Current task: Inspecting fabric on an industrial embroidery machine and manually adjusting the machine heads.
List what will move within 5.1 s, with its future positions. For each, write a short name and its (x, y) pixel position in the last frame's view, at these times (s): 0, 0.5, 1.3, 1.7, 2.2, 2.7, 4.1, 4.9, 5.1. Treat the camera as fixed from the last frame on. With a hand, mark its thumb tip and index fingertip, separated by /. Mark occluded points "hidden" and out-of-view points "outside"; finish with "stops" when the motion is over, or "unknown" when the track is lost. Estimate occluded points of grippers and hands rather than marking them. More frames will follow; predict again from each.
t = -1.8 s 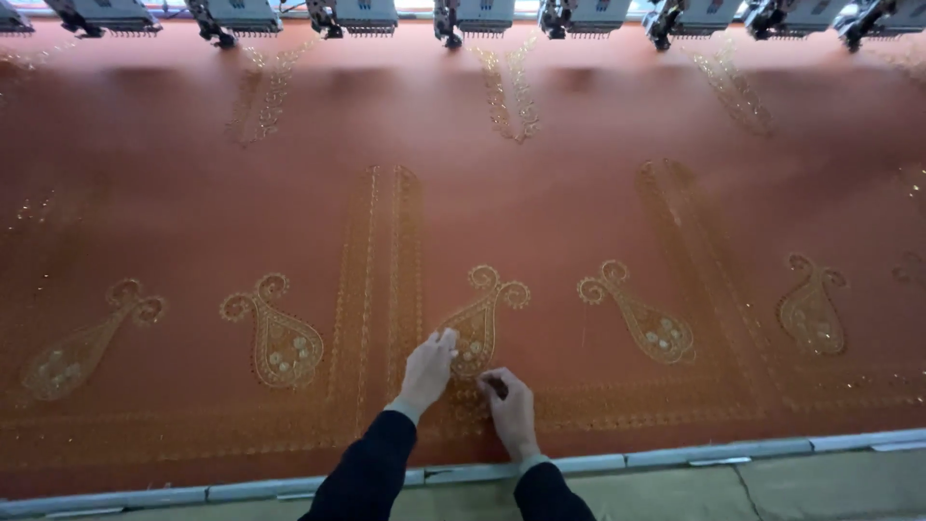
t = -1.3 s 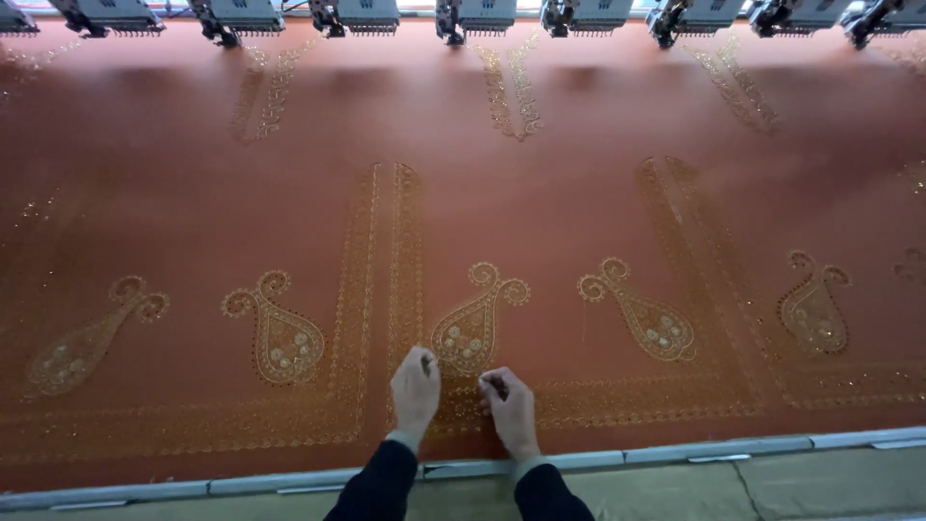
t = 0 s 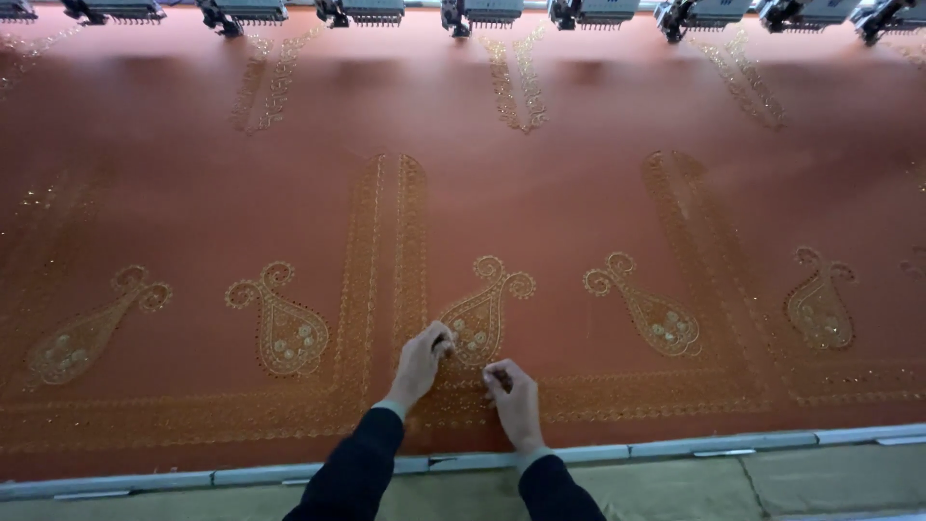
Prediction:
left hand: (444, 344)/(448, 347) (439, 349)/(447, 344) (453, 355)/(469, 348) (403, 334)/(417, 311) (463, 331)/(466, 322) (464, 335)/(465, 322) (475, 336)/(476, 333) (461, 326)/(468, 333) (438, 331)/(453, 311)
right hand: (484, 375)/(482, 378) (485, 377)/(482, 380) (488, 377)/(485, 379) (484, 379)/(481, 383) (554, 372)/(552, 378) (554, 375)/(552, 378) (559, 354)/(555, 357) stops

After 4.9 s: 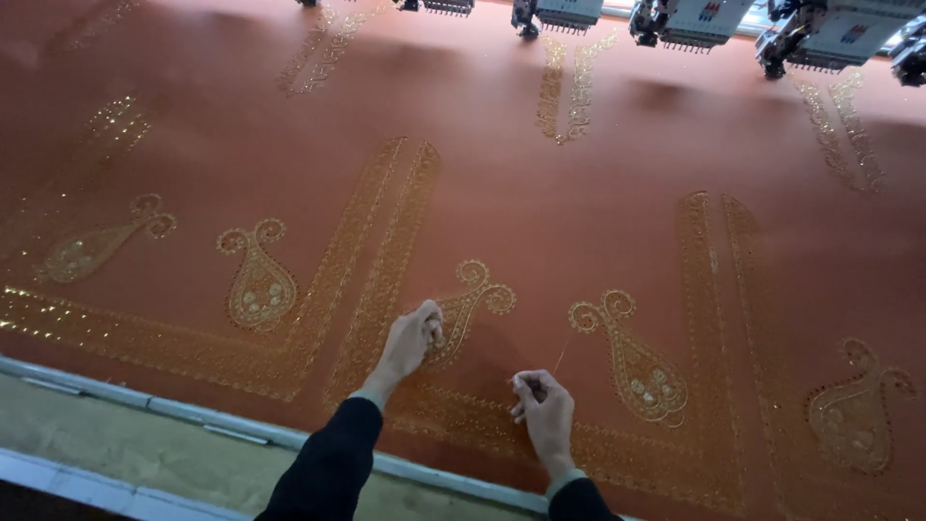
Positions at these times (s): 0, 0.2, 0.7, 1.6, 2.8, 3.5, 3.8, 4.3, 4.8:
loose gold thread: (561, 352) (561, 352) (561, 352) (561, 352) (561, 352) (561, 352) (561, 352) (556, 331) (552, 313)
left hand: (430, 322)/(434, 331) (409, 321)/(430, 305) (431, 332)/(438, 327) (431, 328)/(431, 335) (427, 327)/(434, 328) (416, 323)/(414, 306) (439, 344)/(444, 335) (553, 349)/(553, 344) (541, 310)/(542, 310)
right hand: (516, 379)/(513, 380) (517, 382)/(514, 380) (516, 379)/(513, 380) (515, 375)/(511, 378) (515, 375)/(512, 378) (515, 376)/(511, 381) (512, 379)/(509, 384) (614, 422)/(608, 416) (625, 429)/(620, 426)

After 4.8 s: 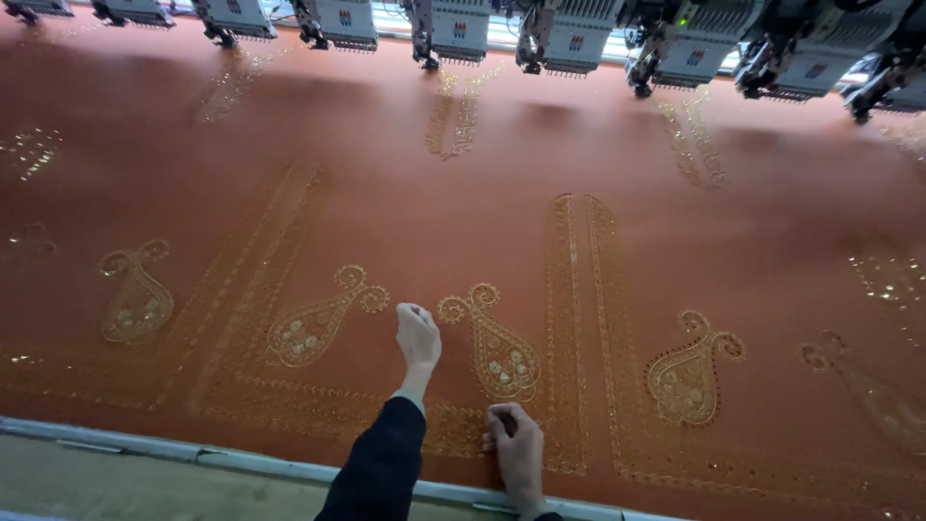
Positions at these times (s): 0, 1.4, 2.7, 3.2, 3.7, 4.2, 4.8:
loose gold thread: (421, 311) (438, 294) hidden hidden hidden hidden hidden
left hand: (421, 312)/(422, 312) (429, 285)/(428, 285) (393, 306)/(404, 297) (546, 394)/(556, 395) (547, 421)/(551, 414) (501, 397)/(499, 381) (519, 406)/(529, 395)
right hand: (488, 413)/(485, 412) (488, 418)/(484, 417) (501, 416)/(498, 413) (569, 386)/(550, 405) (577, 427)/(575, 386) (597, 422)/(591, 381) (583, 428)/(573, 403)

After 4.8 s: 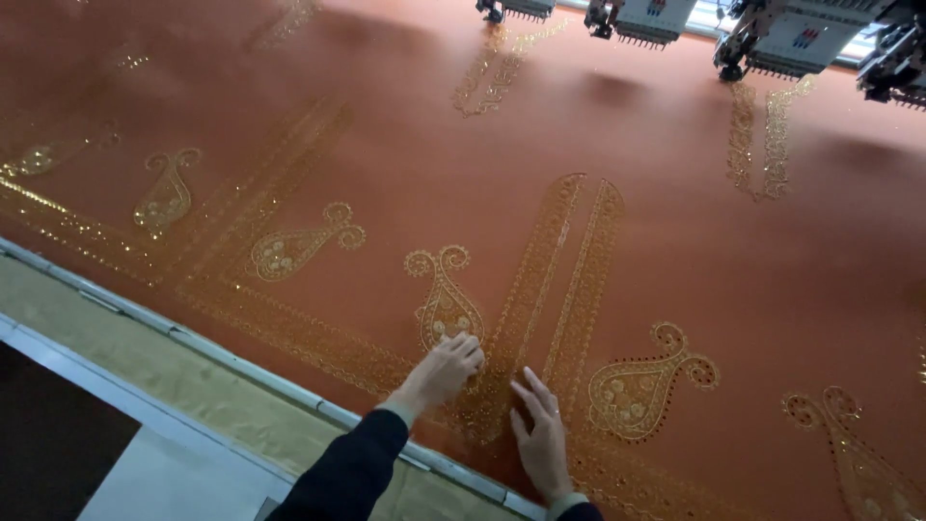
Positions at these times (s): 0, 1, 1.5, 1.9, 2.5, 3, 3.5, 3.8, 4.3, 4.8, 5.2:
left hand: (465, 368)/(477, 361) (452, 350)/(453, 361) (426, 367)/(427, 372) (437, 373)/(441, 374) (403, 311)/(401, 295) (455, 312)/(466, 289) (460, 318)/(437, 278) (588, 420)/(603, 398) (596, 387)/(602, 369) (592, 402)/(604, 380) (598, 397)/(608, 386)
right hand: (514, 405)/(511, 378) (497, 408)/(498, 387) (474, 389)/(481, 370) (467, 364)/(470, 371) (466, 358)/(448, 344) (525, 361)/(523, 365) (521, 399)/(514, 392) (652, 390)/(653, 385) (623, 383)/(625, 388) (636, 391)/(637, 385) (630, 401)/(622, 400)

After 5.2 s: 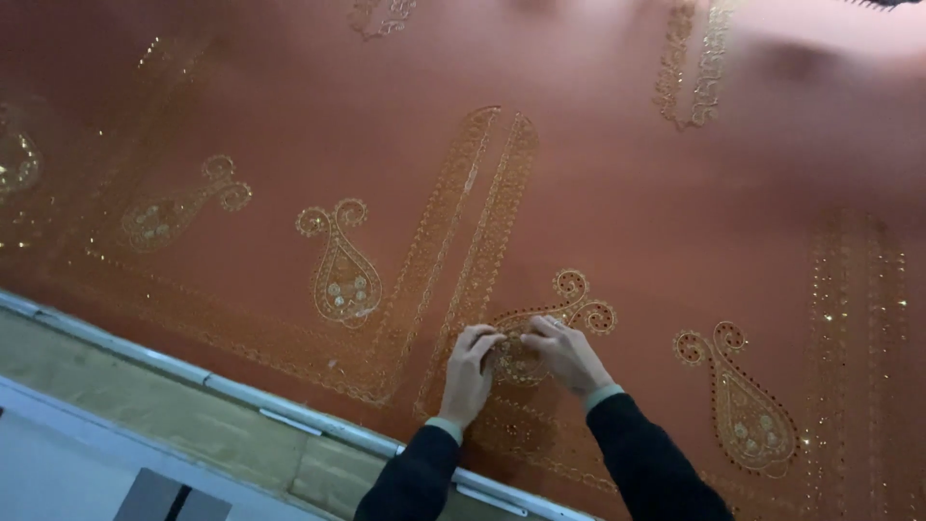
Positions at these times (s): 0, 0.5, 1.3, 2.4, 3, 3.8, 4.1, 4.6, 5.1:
left hand: (494, 349)/(503, 338) (517, 331)/(527, 316) (527, 321)/(518, 317) (486, 315)/(496, 325) (490, 314)/(491, 312) (290, 277)/(312, 259) (223, 272)/(231, 269) (203, 255)/(203, 257) (178, 260)/(178, 263)
right hand: (532, 348)/(524, 347) (541, 362)/(536, 341) (553, 327)/(554, 334) (524, 338)/(525, 330) (530, 311)/(522, 321) (296, 281)/(299, 284) (238, 259)/(239, 260) (279, 264)/(288, 258) (286, 261)/(283, 245)

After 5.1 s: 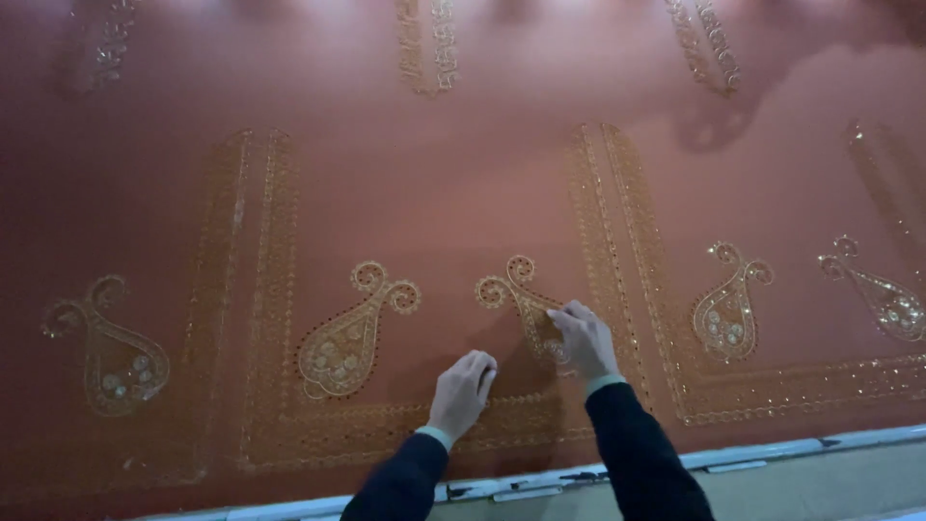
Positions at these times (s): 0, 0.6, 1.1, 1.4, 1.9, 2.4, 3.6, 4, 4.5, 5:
left hand: (490, 369)/(491, 372) (488, 365)/(488, 370) (516, 337)/(513, 325) (544, 315)/(542, 315) (524, 308)/(526, 308) (540, 325)/(538, 320) (569, 395)/(568, 382) (543, 379)/(540, 358) (547, 353)/(542, 357) (540, 367)/(548, 355)
right hand: (558, 326)/(548, 313) (555, 323)/(557, 323) (557, 294)/(553, 298) (590, 312)/(588, 310) (591, 325)/(590, 324) (587, 327)/(586, 325) (596, 349)/(593, 336) (603, 354)/(600, 340) (598, 366)/(591, 351) (595, 369)/(588, 356)

